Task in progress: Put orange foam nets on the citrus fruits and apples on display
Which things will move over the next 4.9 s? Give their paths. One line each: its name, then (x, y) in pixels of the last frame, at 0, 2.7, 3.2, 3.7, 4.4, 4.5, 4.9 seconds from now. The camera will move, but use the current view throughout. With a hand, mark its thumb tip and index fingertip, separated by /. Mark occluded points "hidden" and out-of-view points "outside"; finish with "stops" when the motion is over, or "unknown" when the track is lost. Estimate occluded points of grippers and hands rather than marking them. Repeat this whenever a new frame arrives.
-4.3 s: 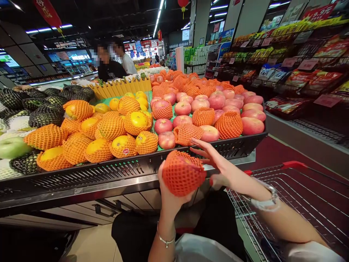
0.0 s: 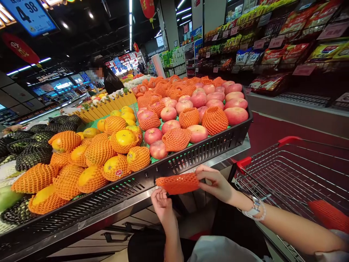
orange foam net: (178, 183) hidden (222, 176) (221, 178) (204, 179) (208, 186) (212, 188)
red apple: (184, 106) (199, 161) (206, 169) (211, 174) (199, 179) (204, 185) (210, 187)
left hand: (168, 194)/(159, 191) (186, 153)/(192, 146) (205, 168)/(199, 154) (211, 177)/(202, 159) (179, 170)/(199, 167) (187, 175)/(202, 174) (195, 182)/(201, 179)

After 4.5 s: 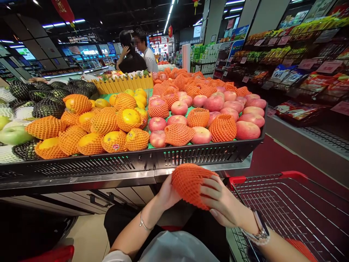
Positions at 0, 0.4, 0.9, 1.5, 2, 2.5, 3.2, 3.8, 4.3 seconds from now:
orange foam net: (192, 185) (195, 188) (191, 180) (187, 183) (189, 182) (187, 187) (187, 193) (194, 162) (190, 95)
red apple: (189, 183) (193, 186) (190, 180) (185, 183) (188, 182) (188, 186) (187, 190) (194, 160) (192, 95)
left hand: (176, 169)/(191, 173) (181, 178)/(188, 178) (175, 176)/(179, 175) (173, 180)/(178, 178) (182, 184)/(177, 172) unknown
right hand: (208, 209)/(200, 206) (207, 188)/(195, 179) (207, 178)/(200, 170) (212, 181)/(211, 169) (192, 202)/(189, 175) (197, 206)/(187, 174) (202, 214)/(189, 166) (201, 174)/(204, 138) (191, 105)/(196, 83)

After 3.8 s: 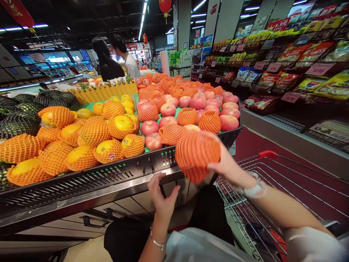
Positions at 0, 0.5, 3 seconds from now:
orange foam net: (197, 154) (179, 97) (185, 104)
red apple: (197, 152) (180, 97) (185, 103)
left hand: (175, 184)/(159, 176) (158, 194)/(153, 185) (187, 198)/(185, 183)
right hand: (204, 164)/(198, 133) (179, 106)/(181, 86) unknown

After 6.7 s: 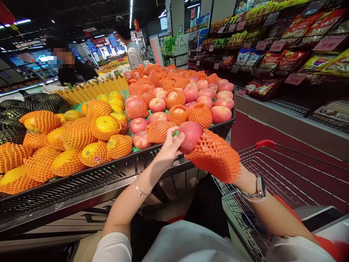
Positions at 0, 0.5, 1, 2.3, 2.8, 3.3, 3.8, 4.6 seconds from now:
orange foam net: (215, 155) (208, 157) (195, 156) (192, 154) (191, 157) (193, 157) (197, 161) (186, 162)
red apple: (190, 137) (192, 152) (186, 153) (185, 153) (188, 157) (189, 156) (190, 160) (183, 162)
left hand: (184, 130)/(182, 129) (200, 163)/(189, 141) (191, 159)/(181, 144) (180, 157)/(178, 147) (181, 157)/(181, 152) (177, 161)/(172, 163) (174, 177)/(166, 149) (180, 170)/(176, 159)

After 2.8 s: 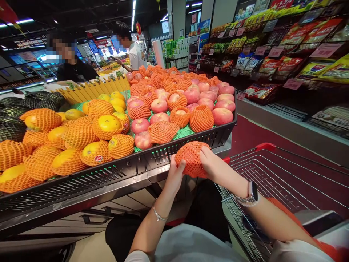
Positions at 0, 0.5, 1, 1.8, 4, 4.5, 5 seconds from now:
orange foam net: (193, 159) (194, 158) (199, 162) (187, 163) (186, 123) stops
red apple: (189, 158) (192, 157) (193, 161) (185, 163) (185, 122) stops
orange foam net: hidden hidden hidden hidden hidden (180, 170) (157, 168)
left hand: (183, 158)/(183, 153) (179, 161)/(174, 164) (177, 177)/(168, 149) (182, 171)/(177, 160) (163, 167)/(166, 164) unknown
right hand: (202, 166)/(194, 161) (194, 163)/(190, 149) (199, 168)/(194, 150) (212, 170)/(206, 150) unknown

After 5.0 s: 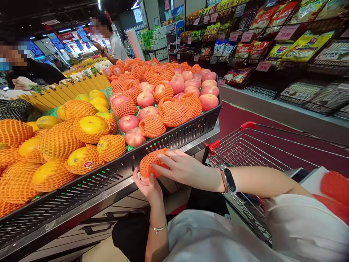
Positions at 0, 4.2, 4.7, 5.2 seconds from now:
orange foam net: (154, 163) (187, 170) (177, 172) (176, 171)
red apple: (129, 123) (175, 170) stops
left hand: (152, 171)/(136, 168) (177, 176)/(173, 157) (160, 169)/(168, 168) (160, 166)/(175, 165)
right hand: (164, 171)/(155, 166) (172, 166)/(166, 170) (190, 170)/(185, 174) (190, 189)/(198, 184)

